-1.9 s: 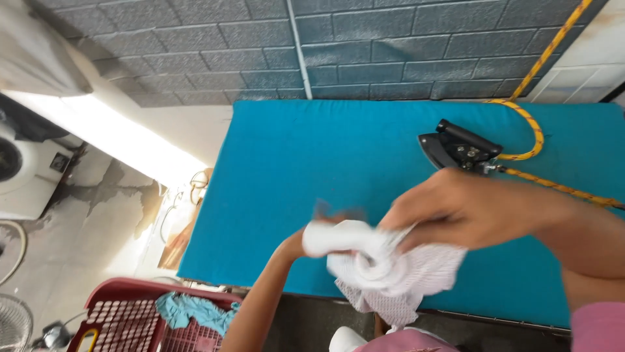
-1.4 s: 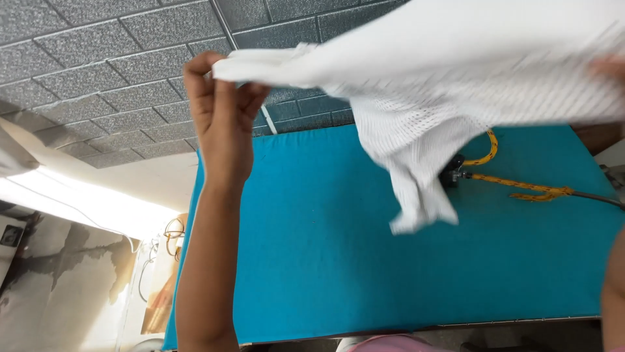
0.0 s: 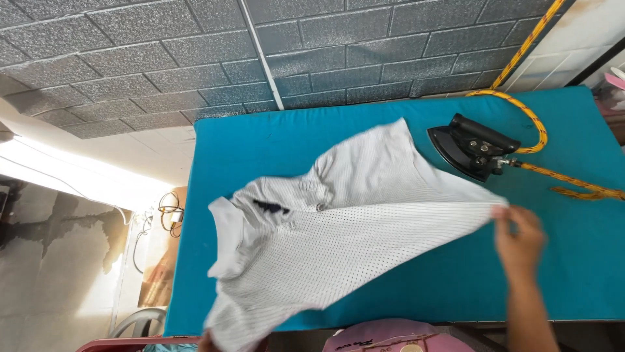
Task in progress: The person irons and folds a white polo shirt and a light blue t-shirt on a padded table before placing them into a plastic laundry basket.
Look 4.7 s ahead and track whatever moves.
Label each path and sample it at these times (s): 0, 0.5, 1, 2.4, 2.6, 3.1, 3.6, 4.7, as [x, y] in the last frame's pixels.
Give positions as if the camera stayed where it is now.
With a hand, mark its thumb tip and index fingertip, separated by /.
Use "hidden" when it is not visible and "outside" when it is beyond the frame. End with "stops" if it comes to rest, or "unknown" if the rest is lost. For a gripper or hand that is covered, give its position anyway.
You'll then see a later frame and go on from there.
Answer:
white dotted polo shirt: [337, 230] [319, 298] [251, 149] [360, 223] [358, 223] [355, 228] [358, 228] [360, 227]
right hand: [500, 211]/[503, 209] [610, 115]/outside [619, 120]/outside [271, 223]/[271, 221] [270, 230]/[270, 232] [271, 228]/[270, 228] [269, 239]/[272, 238] [270, 238]/[271, 240]

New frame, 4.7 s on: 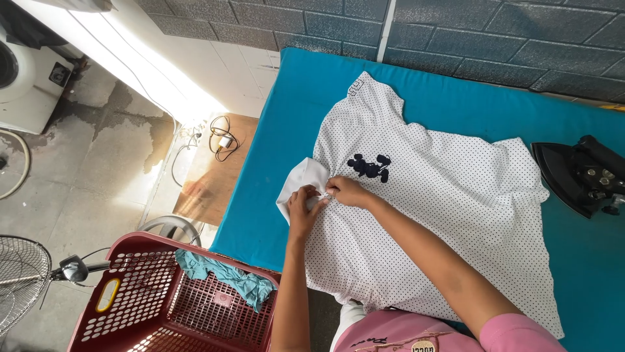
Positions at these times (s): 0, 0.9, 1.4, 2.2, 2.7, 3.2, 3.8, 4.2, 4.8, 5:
white dotted polo shirt: [430, 210] [416, 217] [422, 204] [410, 208] [406, 216] [407, 211] [407, 203] [410, 217] [426, 201] [421, 200]
black steam iron: [581, 176] [597, 168] outside [470, 171] [430, 154] [445, 268] [440, 234] [581, 172] [578, 180] [578, 180]
left hand: [326, 197]/[317, 191] [279, 178]/[282, 169] [330, 120]/[325, 119] [324, 202]/[306, 195] [291, 238]/[283, 240] [278, 240]/[275, 242] [276, 234]/[270, 240] [261, 239]/[258, 246] [268, 205]/[277, 214] [280, 216]/[280, 221]
right hand: [327, 191]/[327, 194] [599, 132]/[612, 136] [544, 144]/[541, 142] [438, 175]/[466, 175] [396, 142]/[421, 145] [409, 281]/[441, 275] [407, 220]/[426, 229] [577, 128]/[599, 163] [286, 185]/[286, 180] [294, 185]/[297, 178]

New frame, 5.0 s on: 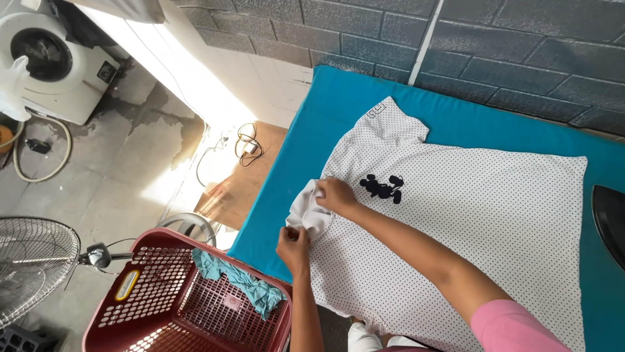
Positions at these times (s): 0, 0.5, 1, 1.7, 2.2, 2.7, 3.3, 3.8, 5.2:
white dotted polo shirt: [444, 230] [447, 237] [455, 233] [457, 239] [443, 240] [446, 241] [441, 241] [429, 242] [434, 246]
left hand: [300, 229]/[299, 234] [297, 218]/[303, 236] [305, 244]/[293, 247] [295, 239]/[296, 242] [308, 209]/[300, 211] [302, 197]/[299, 195] [307, 189]/[308, 177] [332, 168]/[321, 168] [301, 258]/[284, 250]
right hand: [316, 200]/[319, 193] [316, 195]/[314, 188] [339, 184]/[342, 179] [331, 174]/[340, 174] [333, 239]/[325, 231] [332, 238]/[325, 235] [387, 242]/[380, 243] [555, 209]/[566, 220] [578, 326]/[591, 339]

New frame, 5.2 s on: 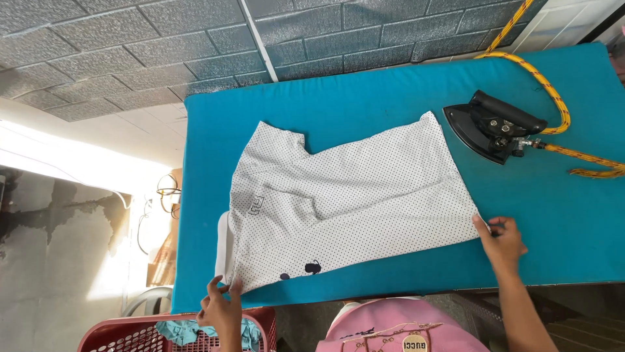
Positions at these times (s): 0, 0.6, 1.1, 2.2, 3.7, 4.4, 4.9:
white dotted polo shirt: [347, 210] [346, 208] [350, 206] [353, 231] [287, 245] [353, 198] [353, 196]
black steam iron: [490, 129] [490, 129] [490, 129] [490, 129] [490, 129] [490, 129] [451, 157]
left hand: [240, 280]/[224, 280] [260, 249]/[256, 250] [256, 239]/[250, 250] [249, 265]/[241, 253] [239, 260]/[248, 246] [288, 178]/[304, 176] [331, 248]/[326, 246]
right hand: [474, 218]/[490, 223] [347, 216]/[355, 216] [335, 262]/[333, 265] [487, 214]/[466, 199] [323, 242]/[318, 232] [415, 239]/[395, 212] [434, 145]/[451, 133]

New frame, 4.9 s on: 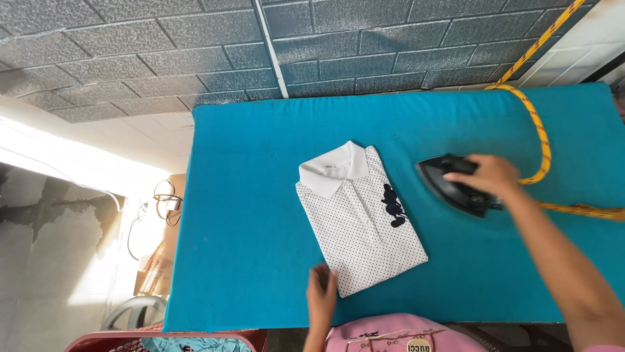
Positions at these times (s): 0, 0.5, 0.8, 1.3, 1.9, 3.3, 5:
white dotted polo shirt: [359, 217] [352, 234] [351, 228] [351, 228] [352, 233] outside hidden
black steam iron: [459, 184] [326, 199] [359, 248] [397, 232] [458, 178] stops
left hand: [334, 270]/[329, 267] [339, 301]/[337, 303] [320, 314]/[319, 308] [326, 293]/[319, 286] [334, 281]/[328, 283] outside unknown
right hand: [445, 173]/[461, 161] [293, 204]/[320, 193] [327, 275]/[355, 254] [376, 219]/[402, 224] [385, 235]/[400, 240] outside outside/[251, 348]

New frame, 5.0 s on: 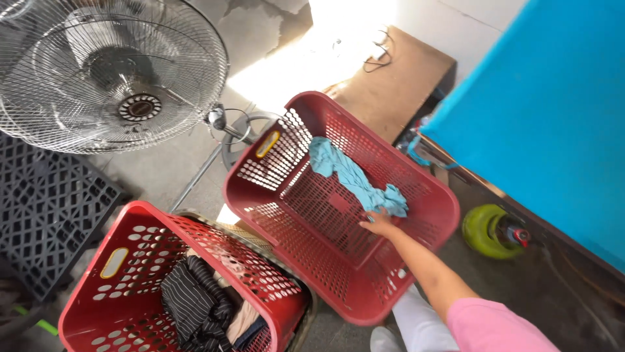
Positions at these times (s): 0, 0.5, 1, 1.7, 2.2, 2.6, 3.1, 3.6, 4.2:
light blue t-shirt: [353, 179] [325, 261] [552, 255] outside outside outside outside outside outside
right hand: [360, 224]/[364, 215] [385, 329]/[397, 341] outside outside outside outside unknown

